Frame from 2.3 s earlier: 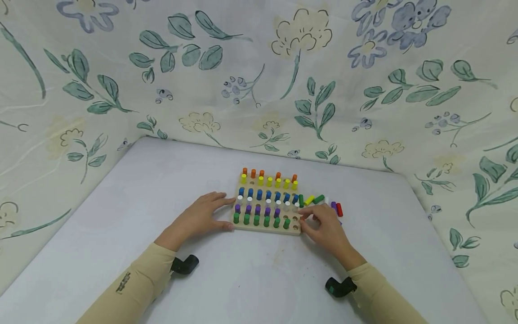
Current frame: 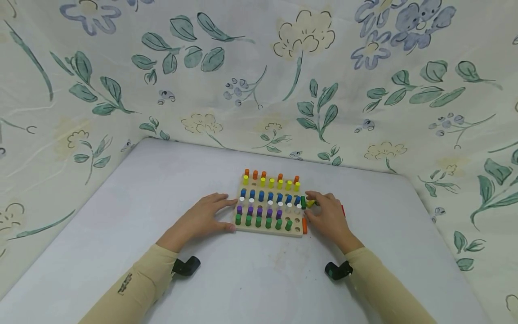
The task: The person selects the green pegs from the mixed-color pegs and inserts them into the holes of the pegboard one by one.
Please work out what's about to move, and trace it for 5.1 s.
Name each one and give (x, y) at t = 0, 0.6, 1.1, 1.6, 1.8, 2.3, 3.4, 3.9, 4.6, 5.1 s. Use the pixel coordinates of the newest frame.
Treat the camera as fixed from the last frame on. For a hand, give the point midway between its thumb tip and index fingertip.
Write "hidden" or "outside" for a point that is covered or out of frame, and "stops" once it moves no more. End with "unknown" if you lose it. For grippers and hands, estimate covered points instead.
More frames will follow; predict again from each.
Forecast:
green peg: (303, 202) (303, 202) (304, 205) (305, 210) (305, 212) (306, 213) (307, 213) (308, 212) (307, 212) (305, 215)
right hand: (292, 201) (290, 200) (290, 201) (291, 203) (291, 203) (294, 202) (293, 210) (293, 210) (291, 212) (289, 215)

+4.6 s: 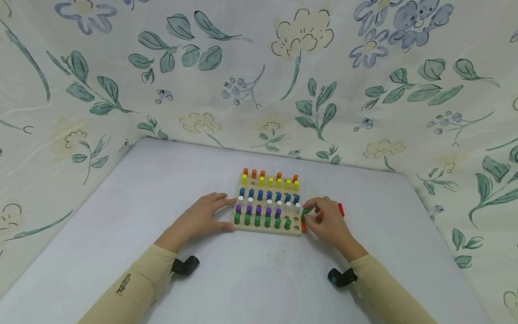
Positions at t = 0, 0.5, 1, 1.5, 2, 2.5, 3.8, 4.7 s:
green peg: (306, 212) (304, 214) (300, 221) (298, 224) stops
right hand: (290, 211) (287, 214) (286, 219) (283, 223) (283, 223) (285, 220) (302, 207) (306, 200)

